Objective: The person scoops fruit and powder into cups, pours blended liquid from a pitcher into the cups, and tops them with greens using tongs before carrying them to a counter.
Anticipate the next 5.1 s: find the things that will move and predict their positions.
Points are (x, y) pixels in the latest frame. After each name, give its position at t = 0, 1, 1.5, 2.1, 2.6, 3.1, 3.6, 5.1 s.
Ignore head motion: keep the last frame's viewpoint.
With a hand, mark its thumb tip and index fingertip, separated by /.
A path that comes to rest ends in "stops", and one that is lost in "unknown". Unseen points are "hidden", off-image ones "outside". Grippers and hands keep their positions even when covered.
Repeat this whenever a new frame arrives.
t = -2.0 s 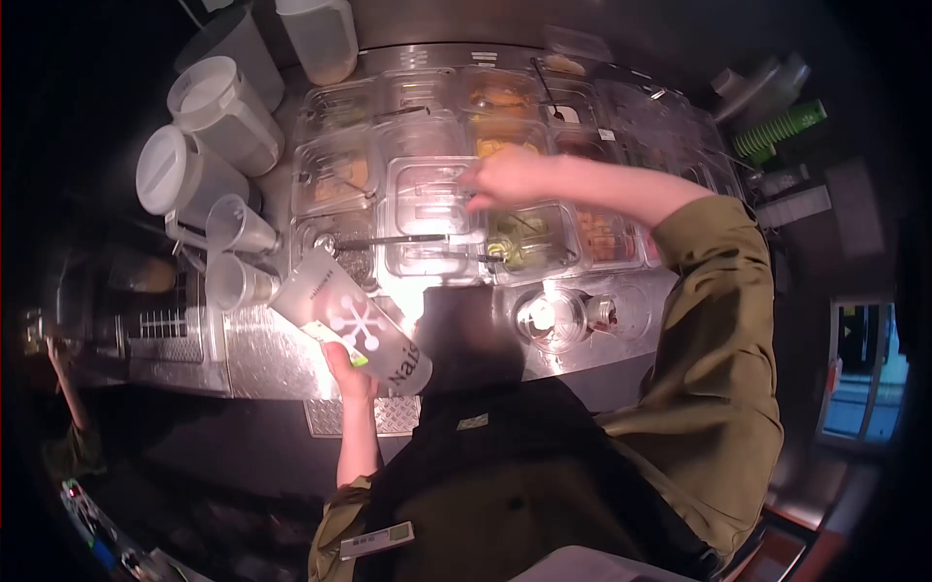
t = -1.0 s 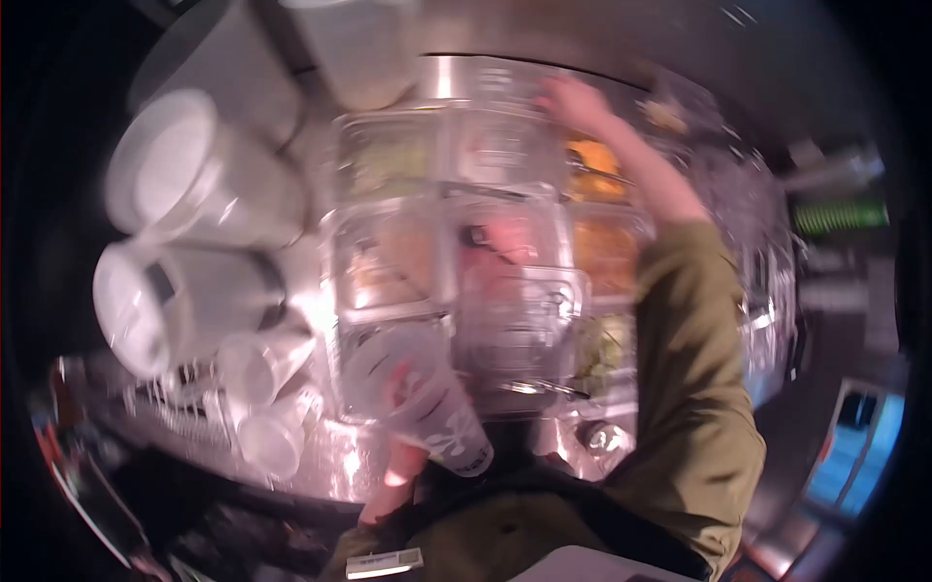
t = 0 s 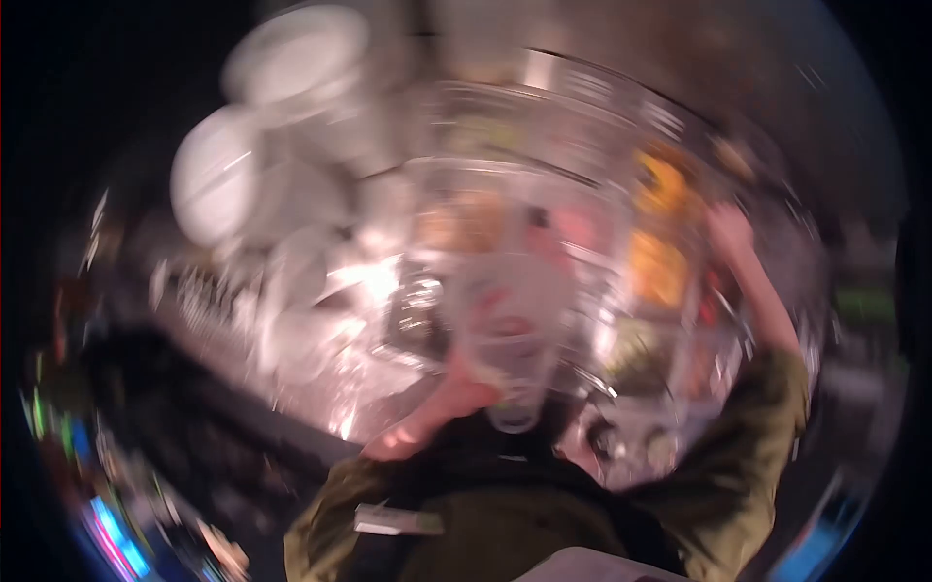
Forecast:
tall printed plastic cup: (511, 338) (519, 225) (623, 127) (617, 130) (663, 137) (714, 157) (715, 160) (438, 278)
steel fruit ladle: hidden (700, 217) (695, 220) (695, 222) (758, 208) (763, 206) (762, 205) (692, 220)
left hand: (508, 381)/(494, 299) (508, 268)/(489, 215) (630, 180)/(585, 88) (610, 166)/(593, 91) (656, 165)/(663, 110) (710, 193)/(696, 126) (711, 197)/(699, 134) (396, 309)/(419, 256)
right hand: (710, 219)/(710, 213) (720, 235)/(722, 235) (713, 238)/(705, 240) (718, 243)/(712, 248) (781, 255)/(774, 264) (788, 280)/(785, 257) (786, 273)/(785, 249) (584, 316)/(586, 297)

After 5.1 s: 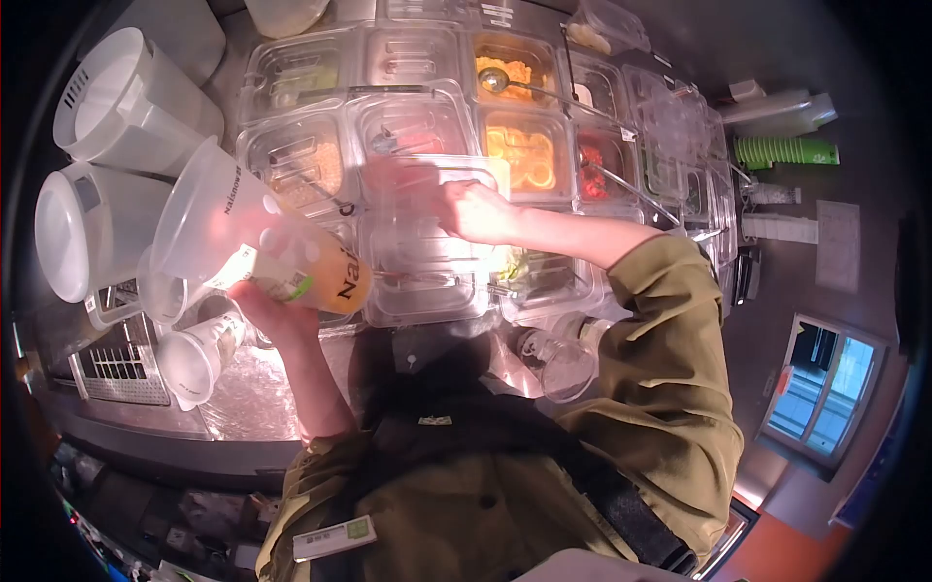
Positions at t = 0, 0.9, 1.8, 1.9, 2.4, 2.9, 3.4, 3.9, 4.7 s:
tall printed plastic cup: (262, 244) (251, 246) (267, 245) (273, 242) (358, 200) (244, 251) (178, 171) (185, 104) (238, 152)
clear square container lid: (430, 208) (521, 69) stops
clear square container lid: (412, 131) (447, 146) (527, 142) stops
round white slotted pitcher lid: (99, 90) (99, 90) (99, 90) (99, 90) (99, 90) (99, 90) (136, 17) (214, 31) (302, 62)
long metal scoop: hidden hidden hidden hidden hidden hidden hidden (117, 88) (128, 123)
left hand: (225, 294)/(243, 231) (235, 290)/(238, 240) (261, 258)/(258, 234) (277, 248)/(263, 230) (386, 242)/(320, 175) (299, 290)/(223, 239) (235, 204)/(179, 171) (222, 129)/(170, 101) (283, 196)/(215, 138)
right hand: (448, 226)/(442, 206) (460, 140)/(455, 123) (440, 179)/(429, 171) (446, 171)/(431, 162) (511, 181)/(459, 165) (428, 133)/(414, 114) (130, 51)/(133, 44) (274, 60)/(276, 48) (113, 79)/(123, 72)

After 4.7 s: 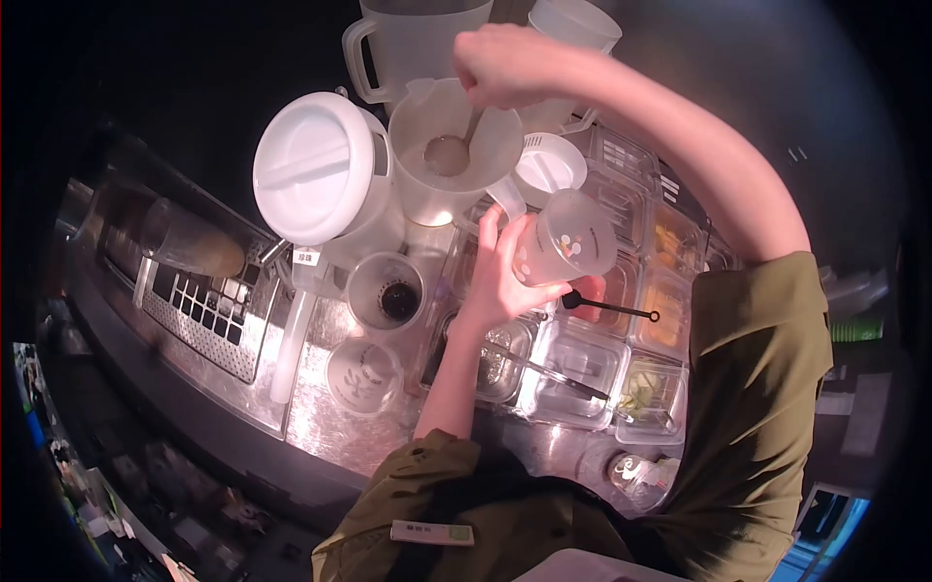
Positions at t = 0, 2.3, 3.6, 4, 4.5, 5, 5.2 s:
tall printed plastic cup: (561, 243) hidden (355, 443) stops
long steel ladle: hidden (605, 398) (577, 366) (598, 353) (649, 346) (640, 383) (631, 375)
clear square tub of white liquid: (574, 378) (574, 378) (576, 374) (595, 379) (645, 417) (705, 578) outside

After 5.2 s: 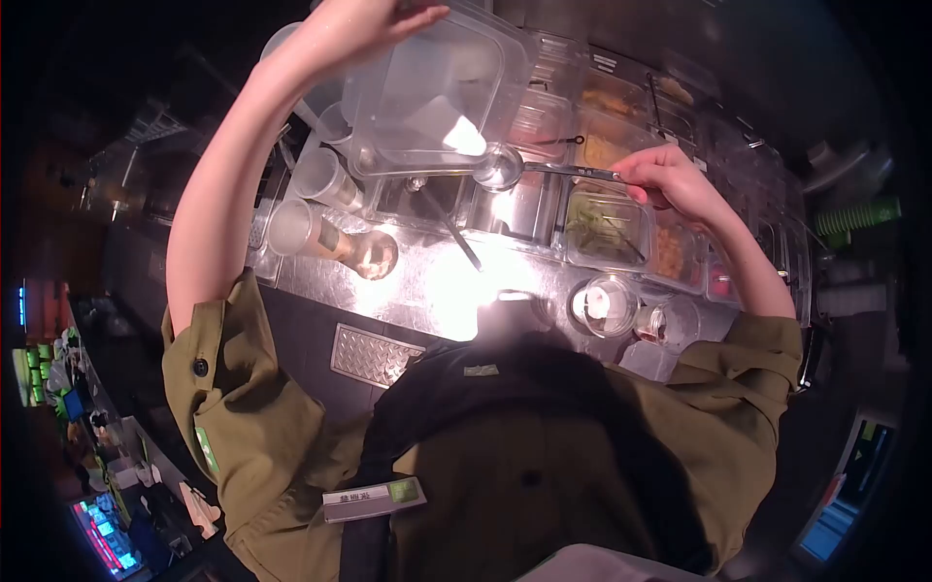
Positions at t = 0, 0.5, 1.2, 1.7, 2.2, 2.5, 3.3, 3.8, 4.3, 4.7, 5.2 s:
long steel ladle: (543, 169) (545, 166) (539, 165) (526, 166) (374, 150) (325, 186) (406, 137) (556, 209) (533, 216) stops
clear square tub of white liquid: (437, 95) (464, 100) (459, 109) (375, 141) (200, 296) (261, 343) (396, 287) (523, 198) stops
clear cup with white cream smears: (603, 306) (603, 306) (603, 306) (603, 306) (603, 306) (603, 306) (603, 306) (603, 306) (603, 306) (608, 302) (471, 299)
clear cup with cream and red fruit: (664, 322) (664, 322) (664, 322) (664, 322) (664, 322) (664, 322) (664, 322) (664, 322) (664, 322) (664, 321) (481, 398)
left hand: outside (489, 1)/outside (488, 2)/outside (335, 54)/(341, 27) (142, 313)/(145, 300) (208, 353)/(210, 344) (321, 265)/(324, 252) (498, 153)/(500, 146) (546, 265)/(562, 222) (613, 332)/(597, 282) (498, 332)/(478, 283)
right hand: (634, 177)/(612, 177) (630, 179)/(610, 178) (619, 179)/(600, 178) (603, 176)/(584, 177) (430, 141)/(418, 144) (349, 175)/(345, 179) (469, 108)/(456, 116) (592, 200)/(590, 201) (755, 305)/(770, 290) (638, 330)/(673, 311) (500, 405)/(480, 356)

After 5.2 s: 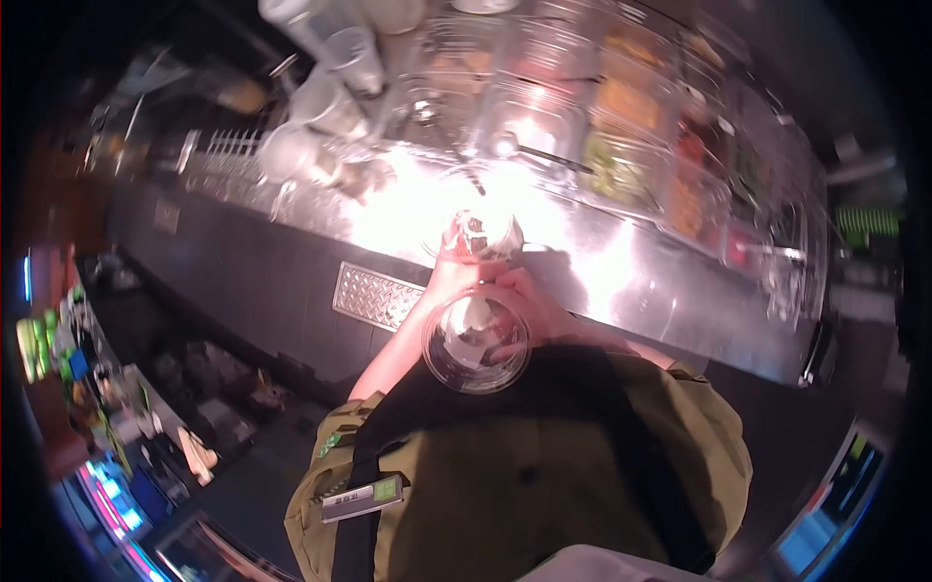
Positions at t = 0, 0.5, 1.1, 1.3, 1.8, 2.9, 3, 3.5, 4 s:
tall printed plastic cup: (303, 157) (303, 157) (186, 235) (137, 239) (110, 218) (96, 168) (96, 168) hidden hidden
clear cup with white cream smears: (475, 230) (288, 327) (195, 309) (159, 295) (110, 275) (88, 215) (87, 212) (97, 162) (101, 153)
clear cup with cream and red fruit: (478, 338) (338, 404) (229, 342) (183, 317) (122, 289) (88, 223) (88, 218) (100, 163) (104, 155)
left hand: (501, 267)/(483, 213) (309, 354)/(284, 316) (198, 321)/(192, 303) (160, 301)/(157, 291) (111, 277)/(111, 271) (89, 218)/(90, 216) (88, 213)/(89, 211) (99, 165)/(99, 162) (85, 132)/(83, 129)
right hand: (498, 346)/(479, 288) (326, 214)/(355, 156) (200, 255)/(199, 228) (149, 256)/(146, 236) (113, 229)/(115, 213) (84, 224)/(84, 219) (83, 221)/(85, 214) (98, 172)/(100, 161) (90, 170)/(91, 169)

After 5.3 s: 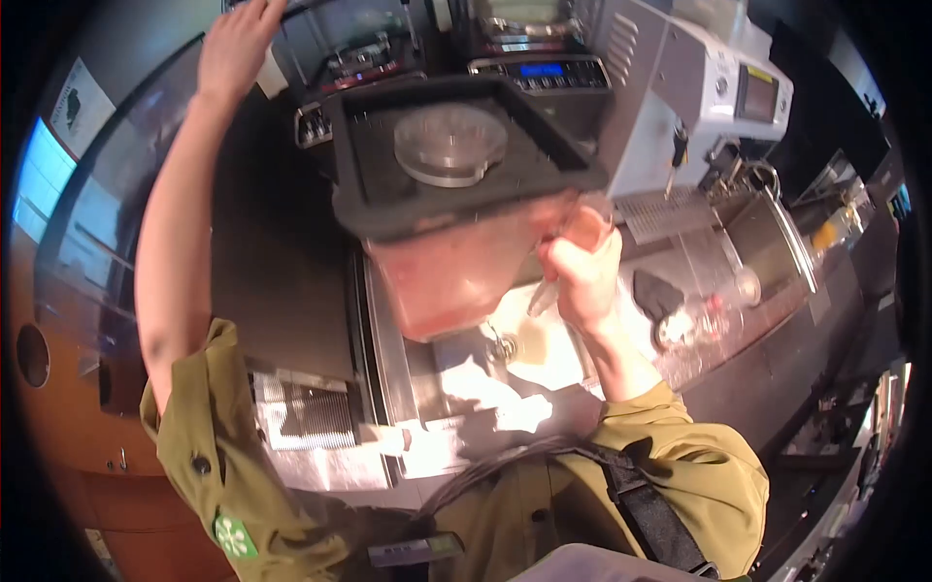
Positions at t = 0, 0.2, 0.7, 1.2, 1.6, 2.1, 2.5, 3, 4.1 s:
tall plastic cup with red fruit: (737, 291) (737, 291) (737, 291) (737, 291) (737, 291) (737, 291) (737, 291) (736, 287) (774, 262)
clear blender jar with red blend: (466, 240) (498, 340) (538, 371) (547, 365) (553, 365) (761, 424) (800, 397) (826, 319) (809, 246)
black blender lid: (454, 148) (472, 278) (521, 283) (526, 299) (462, 308) (507, 367) (534, 363) (534, 363) hidden
left hand: (274, 30)/outside (483, 136)/(476, 71) (600, 329)/(601, 293) (548, 343)/(549, 333) (450, 351)/(464, 330) (519, 354)/(509, 346) (765, 374)/(748, 348) (749, 292)/(722, 301) (777, 274)/(777, 247)
right hand: (545, 242)/(533, 215) (551, 353)/(560, 346) (565, 367)/(574, 363) (561, 390)/(577, 390) (588, 409)/(599, 403) (749, 469)/(748, 473) (800, 429)/(803, 429) (831, 348)/(832, 352) (821, 239)/(822, 235)

